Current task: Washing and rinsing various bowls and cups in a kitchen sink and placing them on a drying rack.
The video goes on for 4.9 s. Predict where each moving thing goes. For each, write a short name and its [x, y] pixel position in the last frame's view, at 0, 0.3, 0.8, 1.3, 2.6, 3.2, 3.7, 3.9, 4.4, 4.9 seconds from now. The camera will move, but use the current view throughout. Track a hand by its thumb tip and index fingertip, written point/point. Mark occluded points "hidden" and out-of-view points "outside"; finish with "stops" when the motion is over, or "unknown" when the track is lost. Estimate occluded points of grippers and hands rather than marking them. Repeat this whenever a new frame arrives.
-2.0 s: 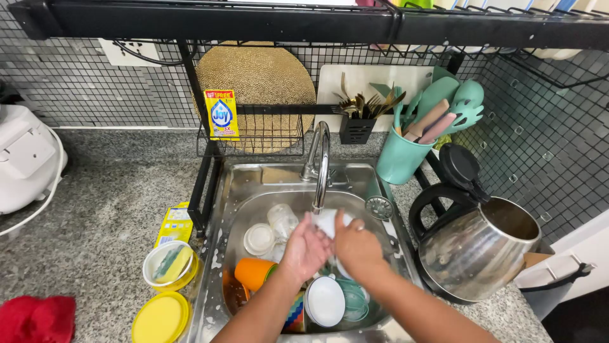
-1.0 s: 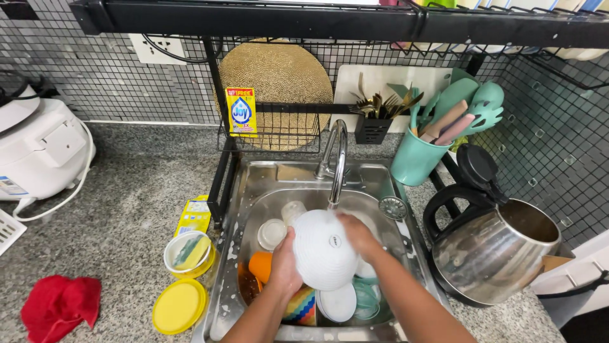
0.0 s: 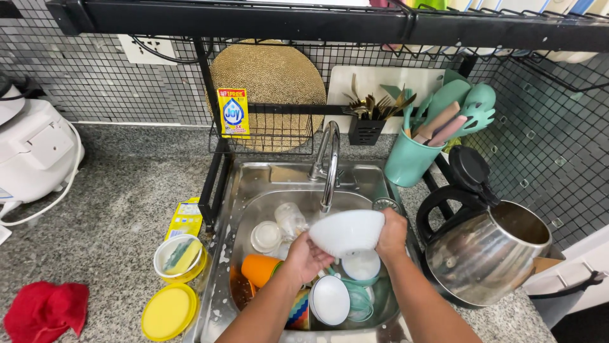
white ribbed bowl: [346, 232] [334, 238] [329, 244] [319, 257] [323, 234] [322, 233] [299, 233] [292, 227] [271, 206] [284, 236]
left hand: [313, 231]/[325, 235] [306, 238]/[321, 237] [300, 240]/[297, 227] [290, 241]/[297, 239] [295, 231]/[296, 221] [293, 232]/[292, 222] [280, 243]/[269, 214] [270, 237]/[261, 204] [251, 222]/[251, 182] [254, 249]/[279, 230]
right hand: [385, 210]/[377, 216] [369, 216]/[374, 226] [312, 238]/[321, 237] [317, 236]/[314, 223] [344, 177]/[335, 174] [338, 187]/[343, 172] [326, 222]/[319, 223] [314, 224]/[310, 227] [298, 207]/[288, 218] [306, 219]/[291, 219]

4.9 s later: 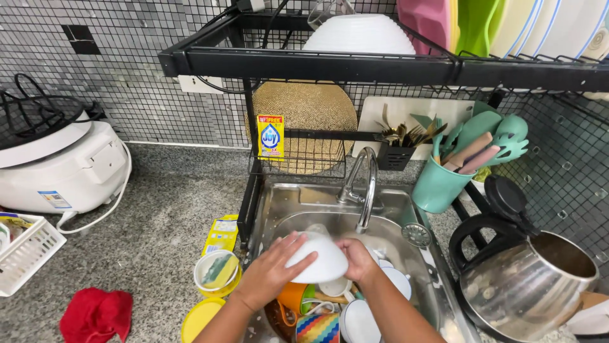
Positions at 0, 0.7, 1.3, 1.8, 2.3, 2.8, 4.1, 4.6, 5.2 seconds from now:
white ribbed bowl: [317, 257] [314, 262] [309, 254] [318, 249] [332, 290] [347, 289] [334, 250] [350, 104] [328, 1]
left hand: [292, 268]/[317, 251] [281, 246]/[284, 238] [283, 242]/[283, 229] [284, 236]/[288, 219] [304, 264]/[304, 261] [342, 280]/[323, 256] [325, 277]/[293, 194] [330, 116]/[282, 33] outside
right hand: [336, 241]/[322, 241] [329, 246]/[341, 240] [314, 251]/[349, 231] [318, 273]/[359, 236] [349, 278]/[367, 268] [362, 285]/[384, 273] [345, 294]/[404, 213] [372, 158]/[460, 33] [346, 13]/outside

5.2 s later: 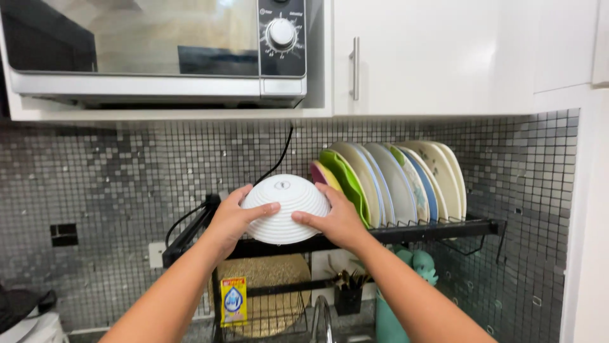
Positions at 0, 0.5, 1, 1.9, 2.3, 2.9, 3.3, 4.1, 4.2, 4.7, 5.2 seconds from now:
left hand: [275, 207]/[251, 188] [269, 196]/[252, 191] [276, 200]/[264, 202] [285, 203]/[267, 210] [287, 206]/[272, 220] [288, 210]/[272, 224] [281, 205]/[276, 191] outside/[236, 318] outside/[211, 342] outside outside
right hand: [295, 218]/[316, 186] [286, 203]/[309, 188] [294, 203]/[311, 199] [282, 207]/[319, 205] [282, 210]/[318, 206] [288, 208]/[312, 211] [298, 222]/[306, 204] outside/[266, 330] outside outside outside

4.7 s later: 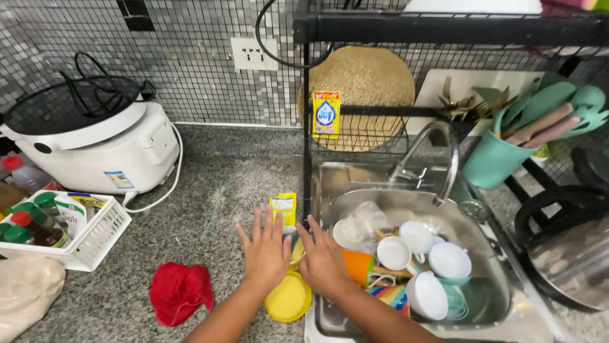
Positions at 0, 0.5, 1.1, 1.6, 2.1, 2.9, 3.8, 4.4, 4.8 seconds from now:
yellow and green sponge: [297, 250] [297, 250] [285, 231] [308, 246] [413, 228] [454, 228] [452, 231] [416, 241] [423, 233]
white ceramic mug: [394, 252] [394, 252] [394, 252] [394, 252] [394, 252] [397, 248] [427, 236] [400, 236] [430, 234]
left hand: [288, 238]/[277, 213] [284, 246]/[286, 219] [276, 224]/[273, 211] [298, 222]/[304, 223] [391, 236]/[389, 229] [411, 271]/[408, 265] [421, 230]/[422, 224] [419, 248]/[422, 238] [436, 243]/[430, 230]
right hand: [306, 259]/[302, 224] [297, 262]/[292, 243] [293, 241]/[296, 231] [298, 263]/[298, 214] [400, 236]/[400, 215] [442, 226]/[441, 235] [456, 210]/[440, 216] [417, 226]/[415, 219] [428, 226]/[414, 224]

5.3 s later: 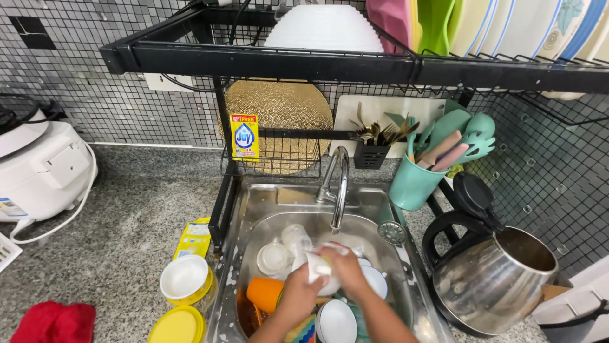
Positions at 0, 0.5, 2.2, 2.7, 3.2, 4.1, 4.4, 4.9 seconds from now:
yellow and green sponge: [332, 252] [323, 285] [342, 215] [343, 210] [345, 223] hidden hidden hidden
white ceramic mug: [322, 272] [333, 301] hidden hidden hidden [290, 296] stops
left hand: [325, 278]/[322, 268] [336, 297]/[336, 280] unknown
right hand: [326, 248]/[321, 248] [310, 270]/[303, 270] [339, 204]/[342, 204] [335, 208]/[339, 202] [335, 218]/[340, 223] [298, 316]/[295, 310] [279, 293]/[271, 288] [283, 294]/[276, 290]

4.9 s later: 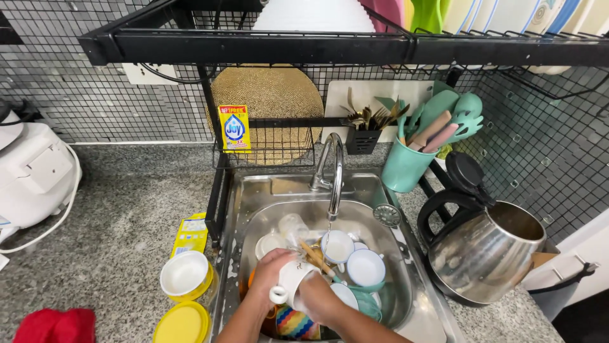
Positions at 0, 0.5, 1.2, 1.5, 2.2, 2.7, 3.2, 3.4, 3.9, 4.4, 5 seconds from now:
yellow and green sponge: hidden hidden hidden hidden [284, 267] [288, 262] [279, 288] [295, 274] [296, 271] [301, 267] [312, 257]
white ceramic mug: [295, 282] [300, 282] [290, 272] [280, 275] [284, 287] [278, 281] [283, 271] [285, 279] stops
left hand: [293, 255]/[292, 254] [297, 254]/[297, 254] [276, 259]/[277, 243] [268, 256]/[266, 249] [271, 257]/[285, 253] [264, 251]/[281, 247] [277, 246]/[297, 252] [274, 247]/[293, 249] [271, 251]/[289, 252] stops
right hand: [288, 278]/[280, 274] [292, 280]/[284, 272] [303, 242]/[285, 250] [296, 247]/[283, 258] [275, 270]/[280, 249] [288, 279]/[284, 248] [289, 293]/[276, 282] [303, 283]/[290, 273] [298, 281]/[286, 270] [296, 277]/[290, 267] [310, 262]/[309, 251]

